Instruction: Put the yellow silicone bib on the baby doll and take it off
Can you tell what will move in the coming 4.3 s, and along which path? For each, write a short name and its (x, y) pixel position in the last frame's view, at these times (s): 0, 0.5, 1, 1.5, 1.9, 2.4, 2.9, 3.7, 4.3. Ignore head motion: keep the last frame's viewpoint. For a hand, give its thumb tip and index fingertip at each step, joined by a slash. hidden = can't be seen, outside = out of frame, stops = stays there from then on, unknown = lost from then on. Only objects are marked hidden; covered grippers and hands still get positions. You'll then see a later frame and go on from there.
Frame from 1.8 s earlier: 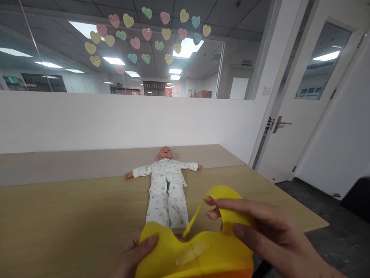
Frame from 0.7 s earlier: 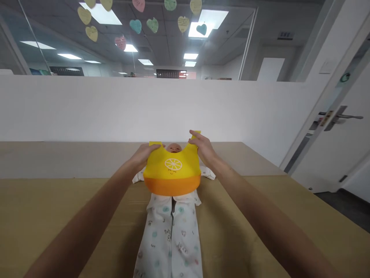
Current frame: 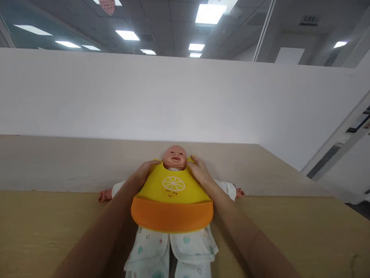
yellow silicone bib with orange pocket: (172, 196) (172, 198) (174, 201) (175, 203) (176, 203) stops
left hand: (162, 165)/(164, 167) (160, 166)/(165, 167) (156, 163)/(163, 161) (158, 163)/(167, 163) (158, 163)/(168, 164) (164, 165)/(167, 164) (163, 166)/(160, 163) stops

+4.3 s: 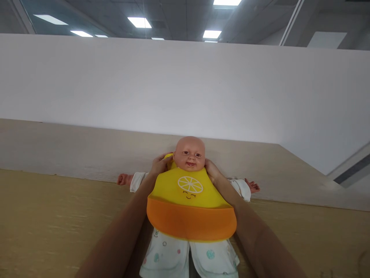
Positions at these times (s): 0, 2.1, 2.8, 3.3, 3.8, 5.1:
baby doll in white pajamas: (190, 226) (197, 227) stops
left hand: (175, 158)/(174, 155) (175, 159)/(182, 160) (176, 161)/(177, 161) (177, 159)/(181, 159) (177, 163)/(172, 167) (171, 162)/(174, 153)

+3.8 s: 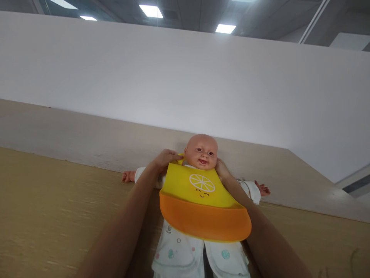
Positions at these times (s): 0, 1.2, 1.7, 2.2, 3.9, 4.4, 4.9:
yellow silicone bib with orange pocket: (203, 198) (202, 198) (202, 198) (202, 199) (200, 198) (196, 198) (195, 198)
left hand: (187, 159)/(181, 163) (181, 157)/(183, 149) (180, 155)/(179, 148) (183, 154)/(183, 150) (184, 153)/(181, 155) (183, 155)/(188, 154) (179, 153)/(183, 152)

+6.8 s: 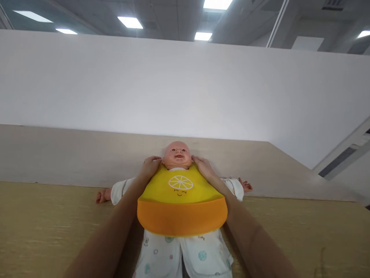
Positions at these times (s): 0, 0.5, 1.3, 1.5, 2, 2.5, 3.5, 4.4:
yellow silicone bib with orange pocket: (182, 198) (180, 195) (179, 188) stops
left hand: (161, 162)/(163, 160) (161, 177)/(162, 166) (148, 174)/(153, 174) (130, 198)/(137, 190) (121, 207)/(126, 195) outside/(142, 259) (138, 270)/(149, 253) (128, 267)/(136, 248)
right hand: (193, 158)/(189, 162) (206, 178)/(202, 172) (213, 179)/(207, 173) (229, 200)/(222, 186) (233, 205)/(227, 190) outside/(217, 233) (217, 268)/(217, 236) outside/(217, 240)

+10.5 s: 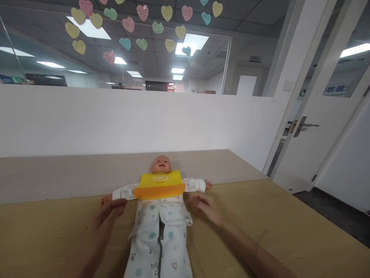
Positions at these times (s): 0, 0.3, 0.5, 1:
right hand: (194, 203)/(189, 200) (189, 172)/(187, 171) (179, 165)/(176, 167) (176, 163)/(171, 165)

